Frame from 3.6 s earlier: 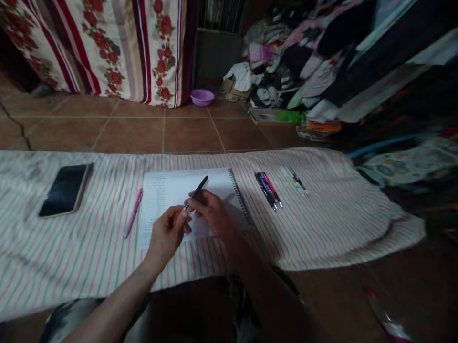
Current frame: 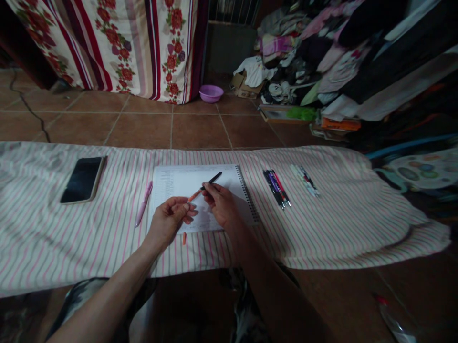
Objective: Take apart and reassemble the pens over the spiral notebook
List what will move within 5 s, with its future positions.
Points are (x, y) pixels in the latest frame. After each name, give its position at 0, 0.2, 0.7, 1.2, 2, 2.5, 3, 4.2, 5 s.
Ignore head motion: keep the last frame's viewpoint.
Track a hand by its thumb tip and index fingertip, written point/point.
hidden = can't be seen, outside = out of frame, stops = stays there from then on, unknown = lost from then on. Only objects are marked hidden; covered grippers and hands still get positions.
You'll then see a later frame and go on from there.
black pen barrel: (212, 180) (212, 180) (210, 181) (206, 181) (203, 182) (206, 180) (209, 179) (200, 183) (202, 183)
orange pen barrel with ink refill: (194, 196) (194, 196) (193, 195) (190, 193) (187, 196) (184, 196) (181, 195) (176, 200) (181, 202)
left hand: (193, 206)/(190, 202) (192, 204)/(189, 204) (191, 202)/(187, 205) (187, 201)/(184, 199) (191, 202)/(186, 196) (186, 201)/(182, 199) (182, 200)/(178, 200) (184, 200)/(180, 199) (189, 203)/(186, 200)
right hand: (204, 183)/(204, 186) (204, 183)/(204, 186) (203, 183)/(203, 185) (199, 182)/(200, 184) (195, 184)/(197, 188) (196, 183)/(198, 187) (200, 181)/(202, 184) (187, 191)/(188, 195) (190, 189)/(192, 198)

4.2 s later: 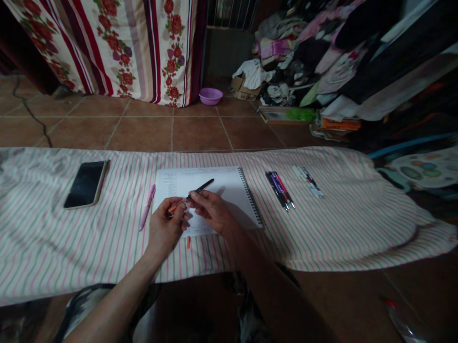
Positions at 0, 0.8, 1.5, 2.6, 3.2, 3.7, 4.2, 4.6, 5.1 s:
black pen barrel: (204, 186) (206, 186) (207, 183) (208, 180) (217, 183) (211, 187) (218, 189) (220, 189) (222, 190)
orange pen barrel with ink refill: (180, 204) (184, 206) (188, 207) (189, 205) (186, 209) (182, 201) (193, 202) (197, 201) (198, 201)
left hand: (188, 204)/(184, 202) (193, 206)/(190, 203) (191, 211)/(189, 202) (193, 211)/(190, 204) (190, 215)/(186, 211) (182, 207)/(180, 205) (194, 210)/(191, 205) (194, 210)/(196, 212) (198, 206)/(199, 215)
right hand: (191, 194)/(191, 199) (193, 193)/(195, 201) (191, 196)/(196, 205) (193, 195)/(197, 205) (205, 185)/(203, 195) (200, 197)/(207, 207) (197, 194)/(199, 205) stops

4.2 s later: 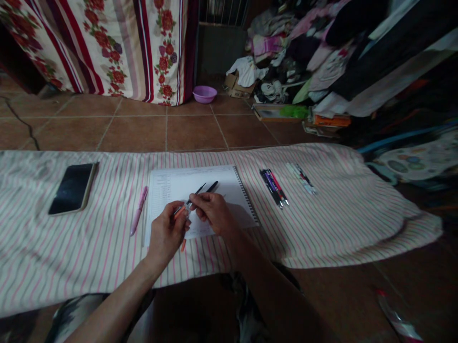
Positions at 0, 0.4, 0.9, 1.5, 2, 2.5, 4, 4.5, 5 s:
black pen barrel: (210, 190) (213, 190) (214, 190) (220, 192) (222, 193) (227, 201) stops
orange pen barrel with ink refill: (186, 203) (190, 202) (191, 202) (188, 202) (190, 204) (185, 204) (194, 197) stops
left hand: (187, 211)/(184, 206) (187, 211)/(189, 213) (191, 207)/(192, 216) (188, 212)/(186, 209) (191, 208)/(191, 216) stops

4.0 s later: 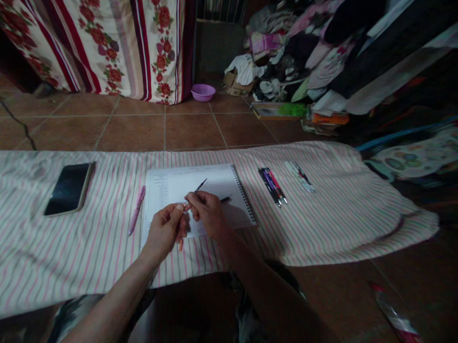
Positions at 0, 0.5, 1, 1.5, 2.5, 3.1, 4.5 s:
left hand: (185, 204)/(188, 213) (187, 206)/(189, 214) (184, 204)/(186, 216) (189, 204)/(188, 215) (186, 204)/(186, 218) (187, 203)/(185, 217) (189, 207)/(188, 223)

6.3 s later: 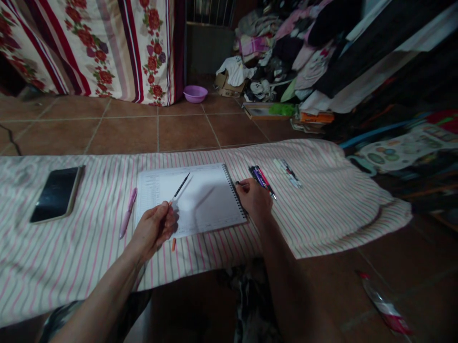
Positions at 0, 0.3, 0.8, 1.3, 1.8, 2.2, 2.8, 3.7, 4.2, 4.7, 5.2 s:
black pen barrel: (240, 185) (238, 186) (240, 197) stops
orange pen barrel with ink refill: (175, 195) (176, 195) (179, 195) (186, 194) (183, 195) (184, 195) (185, 196) (167, 195) (152, 198) (150, 198) (157, 199)
small orange pen cap: (173, 245) (173, 245) (173, 245) (173, 245) (173, 245) (173, 245) (173, 245) (173, 245) (175, 227) (176, 211) (179, 208)
left hand: (173, 203)/(171, 214) (173, 204)/(172, 214) (178, 202)/(177, 214) (179, 203)/(179, 214) (179, 205)/(179, 218) (178, 205)/(180, 215) (180, 205)/(182, 217) (164, 203)/(168, 207) (154, 204)/(157, 201) (153, 201)/(154, 200) (159, 202)/(162, 201)
right hand: (239, 186)/(240, 186) (238, 187)/(239, 186) (200, 191)/(200, 197) (179, 194)/(184, 206) (177, 197)/(180, 204) (179, 197)/(183, 207) (179, 196)/(184, 207) (177, 223)/(177, 226) (174, 248)/(170, 250) (178, 215)/(176, 213) (180, 211)/(178, 209)

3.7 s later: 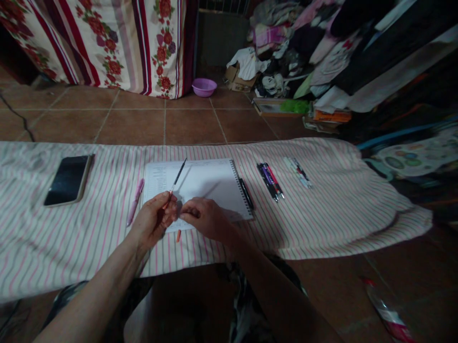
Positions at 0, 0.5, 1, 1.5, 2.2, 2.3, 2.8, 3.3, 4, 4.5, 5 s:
orange pen barrel with ink refill: (173, 187) (158, 190) (157, 189) (164, 191) (171, 194) (171, 194) (171, 194) (173, 194) (175, 192) (173, 191) (172, 189)
small orange pen cap: (178, 235) (180, 219) (182, 203) (185, 201) (192, 195) (192, 195) (190, 199) (186, 203) (187, 204) (188, 203) (191, 202)
left hand: (170, 195)/(174, 199) (160, 195)/(163, 193) (159, 192)/(161, 191) (166, 193)/(168, 192) (168, 194)/(172, 196) (169, 194)/(174, 196) (170, 192)/(173, 196) (169, 192)/(174, 193) (172, 193)/(177, 194) (174, 193)/(178, 193) (180, 191)/(181, 194)
right hand: (182, 216)/(182, 218) (178, 239)/(175, 241) (184, 207)/(182, 206) (187, 203)/(184, 202) (195, 201)/(191, 196) (195, 201)/(190, 197) (194, 203)/(193, 198) (193, 206)/(190, 204) (191, 207)/(186, 207) (191, 205)/(186, 205) (192, 203)/(193, 200)

